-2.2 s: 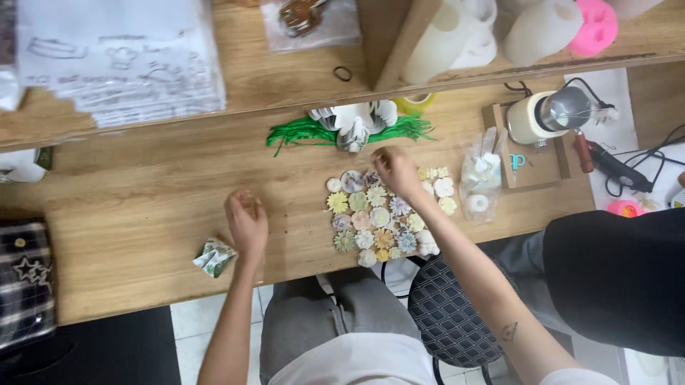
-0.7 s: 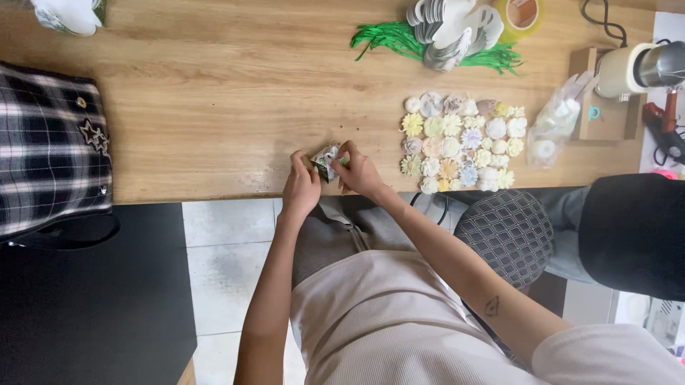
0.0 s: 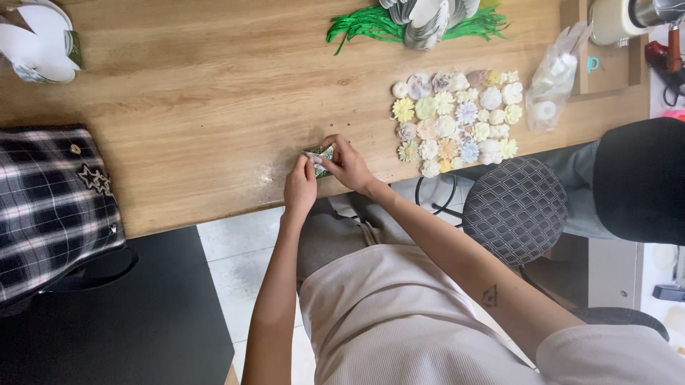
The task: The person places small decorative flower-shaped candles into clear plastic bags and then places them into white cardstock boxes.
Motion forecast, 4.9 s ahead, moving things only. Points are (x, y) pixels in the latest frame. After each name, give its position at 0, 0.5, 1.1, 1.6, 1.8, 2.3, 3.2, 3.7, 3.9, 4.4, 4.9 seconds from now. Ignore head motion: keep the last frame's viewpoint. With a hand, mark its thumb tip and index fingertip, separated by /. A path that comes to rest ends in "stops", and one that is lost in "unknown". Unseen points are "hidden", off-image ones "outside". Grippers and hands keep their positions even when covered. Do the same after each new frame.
left hand: (311, 160)/(311, 161) (317, 156)/(313, 161) (318, 168)/(304, 170) (356, 190)/(344, 184) (353, 182)/(335, 172) (340, 178)/(322, 164) (325, 164)/(321, 162) (327, 157)/(322, 158) (330, 157)/(324, 156) (340, 169)/(316, 140) (339, 164)/(319, 130)
right hand: (321, 160)/(326, 146) (330, 163)/(341, 160) (329, 143)/(316, 127) (339, 163)/(338, 162) (340, 161)/(338, 157) (331, 165)/(340, 147) (334, 159)/(340, 144) (336, 158)/(339, 146) (337, 154)/(341, 144) (365, 145)/(364, 137) (370, 158)/(365, 144)

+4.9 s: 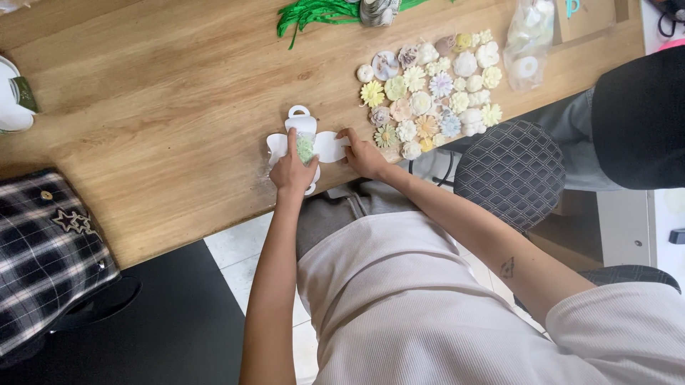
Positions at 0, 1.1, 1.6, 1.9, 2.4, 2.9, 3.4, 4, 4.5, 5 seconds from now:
green and white cardstock box: (304, 149) (310, 144) (386, 49) outside outside outside outside outside stops
green flower candle in clear plastic bag: (304, 147) (271, 159) (287, 167) (319, 155) (319, 155) (319, 155) (319, 155) (319, 155) (290, 161) (327, 159)
left hand: (318, 158)/(292, 127) (283, 157)/(269, 145) (299, 176)/(271, 154) (369, 123)/(339, 92) (433, 52)/(413, 4) (419, 61)/(409, 37) (408, 64)/(406, 22) (362, 110)/(333, 94) (305, 171)/(273, 157) (308, 157)/(311, 146)
right hand: (348, 148)/(340, 135) (330, 134)/(335, 107) (427, 62)/(428, 34) (483, 14)/outside outside (445, 12)/(447, 22) (436, 10)/(429, 3) (454, 6)/outside (390, 137)/(378, 129) (347, 168)/(345, 145)

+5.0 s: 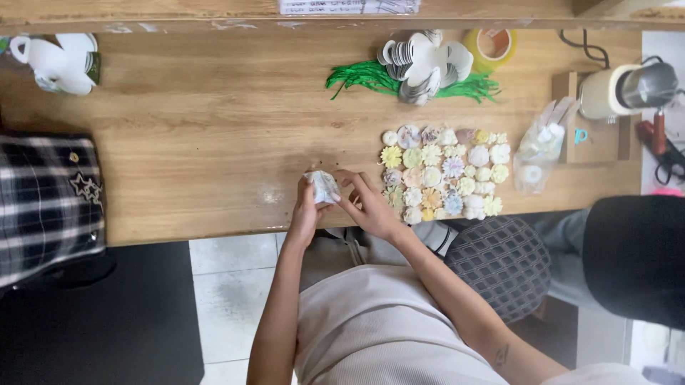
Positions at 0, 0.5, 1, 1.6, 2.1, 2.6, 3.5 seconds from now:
green flower candle in clear plastic bag: (323, 187) (309, 176) (316, 175) (318, 176) (340, 163) (325, 166) (342, 187)
left hand: (307, 180)/(313, 171) (308, 175)/(307, 161) (318, 175)/(320, 162) (320, 180)/(321, 172) (322, 144)/(344, 131) (317, 159)/(314, 131) (318, 173)/(332, 162)
right hand: (339, 200)/(343, 178) (326, 200)/(331, 153) (345, 175)/(352, 149) (348, 176)/(350, 165) (344, 206)/(337, 190) (343, 194)/(346, 177) (329, 201)/(353, 176)

